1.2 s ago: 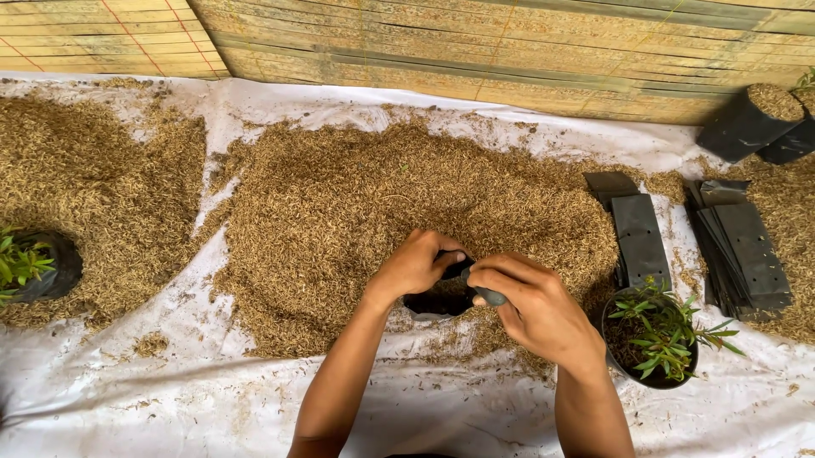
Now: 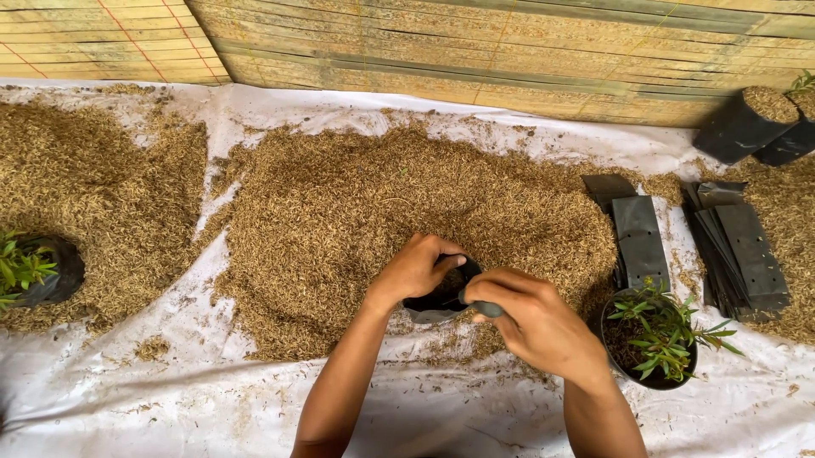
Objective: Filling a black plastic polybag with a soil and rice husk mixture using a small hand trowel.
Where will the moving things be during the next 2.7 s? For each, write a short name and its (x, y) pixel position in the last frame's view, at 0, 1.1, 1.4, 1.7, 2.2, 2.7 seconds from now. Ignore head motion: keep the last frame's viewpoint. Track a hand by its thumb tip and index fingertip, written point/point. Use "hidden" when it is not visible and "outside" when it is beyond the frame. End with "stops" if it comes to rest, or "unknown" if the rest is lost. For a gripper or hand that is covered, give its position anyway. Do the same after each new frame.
small hand trowel with gray-green handle: (481, 305) (462, 320) (463, 308) (470, 303) (458, 312) (465, 293)
left hand: (462, 261)/(472, 268) (464, 265)/(465, 278) (466, 266)/(470, 278) (460, 265)/(470, 269) (410, 271)/(425, 271) (434, 261)/(444, 258)
right hand: (489, 308)/(465, 302) (481, 324)/(447, 318) (472, 312)/(447, 310) (483, 305)/(452, 301) (472, 316)/(436, 312) (476, 300)/(443, 293)

